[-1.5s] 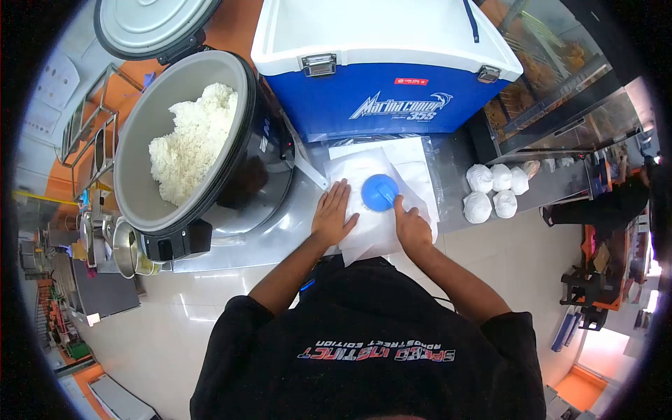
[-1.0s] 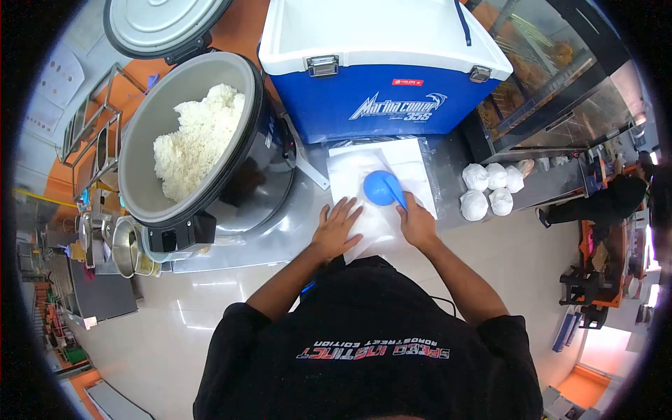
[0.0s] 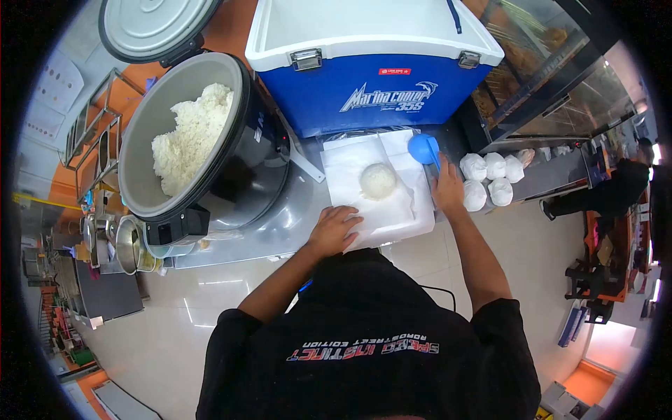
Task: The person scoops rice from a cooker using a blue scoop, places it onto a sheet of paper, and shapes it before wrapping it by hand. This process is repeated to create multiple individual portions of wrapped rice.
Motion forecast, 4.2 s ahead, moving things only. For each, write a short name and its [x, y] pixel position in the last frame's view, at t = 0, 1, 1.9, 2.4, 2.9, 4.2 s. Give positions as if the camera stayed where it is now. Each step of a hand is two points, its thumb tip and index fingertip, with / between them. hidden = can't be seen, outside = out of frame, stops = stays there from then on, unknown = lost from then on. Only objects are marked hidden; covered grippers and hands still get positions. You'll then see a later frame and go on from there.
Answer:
white wrapping paper sheet: [376, 193] [377, 184] [378, 175] [381, 176] [382, 175] [378, 180]
left hand: [355, 234]/[361, 217] [336, 193]/[334, 198] [333, 173]/[333, 182] [364, 149]/[365, 136] [371, 157]/[373, 152] [353, 178]/[359, 174]
right hand: [437, 176]/[438, 153] [420, 182]/[418, 176] [385, 202]/[374, 185] [383, 200]/[378, 179] [386, 195]/[380, 178] [398, 174]/[394, 159]

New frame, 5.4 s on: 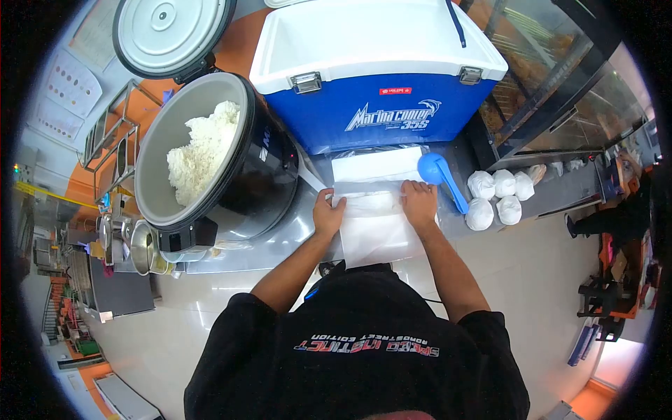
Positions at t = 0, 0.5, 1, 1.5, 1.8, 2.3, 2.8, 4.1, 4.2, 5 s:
left hand: [345, 196]/[331, 186] [352, 197]/[356, 186] [355, 194]/[354, 188] [347, 206]/[348, 195] [360, 198]/[365, 184] [347, 208]/[348, 206] [358, 200]/[362, 188] [359, 193]/[360, 188] [359, 197]/[363, 193] [345, 236]/[348, 232]
right hand: [403, 193]/[406, 188] [404, 194]/[404, 185] [404, 191]/[409, 190] [410, 198]/[412, 191] [401, 193]/[394, 178] [411, 202]/[406, 192] [409, 192]/[408, 188] [415, 198]/[415, 192] [422, 204]/[422, 197] [422, 229]/[420, 220]

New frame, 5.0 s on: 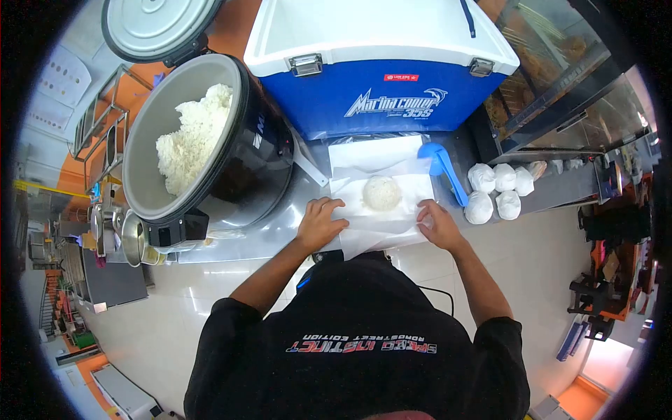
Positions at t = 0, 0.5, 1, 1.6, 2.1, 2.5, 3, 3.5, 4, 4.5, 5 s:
blue plastic rice scoop: [439, 164] [441, 159] [377, 202] [386, 195] [387, 191] [387, 189] [399, 203] [447, 166] stops
left hand: [341, 226]/[344, 223] [373, 239]/[388, 232] [376, 247]/[389, 238] [371, 253]/[390, 248] [373, 254]/[387, 251] [373, 256]/[385, 253] [377, 253]/[386, 250] [358, 243]/[372, 224] [345, 237]/[351, 214] [341, 202]/[340, 202] [343, 171]/[337, 179]
right hand: [422, 221]/[420, 212] [448, 169]/[456, 157] [395, 212]/[388, 195] [408, 208]/[396, 189] [402, 200]/[399, 182] [400, 197]/[397, 180] [426, 213]/[409, 206] [459, 187]/[459, 168] [426, 218]/[415, 205] [424, 186]/[428, 185] [435, 183]/[436, 186]

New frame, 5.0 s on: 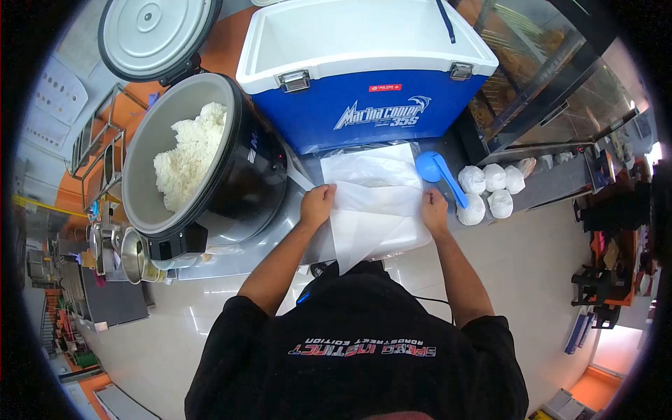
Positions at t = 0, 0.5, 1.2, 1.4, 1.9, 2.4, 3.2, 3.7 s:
left hand: [335, 182]/[330, 191] [336, 179]/[331, 187] [373, 173]/[374, 169] [368, 184]/[372, 180] [367, 192]/[377, 186] [375, 215]/[387, 195] [361, 207]/[377, 194] [349, 190]/[357, 184]
right hand: [426, 188]/[427, 191] [376, 217]/[368, 198] [381, 209]/[376, 195] [384, 198]/[385, 183] [401, 180]/[398, 175] [392, 186]/[387, 180] [387, 199]/[383, 193] [397, 203]/[395, 182]

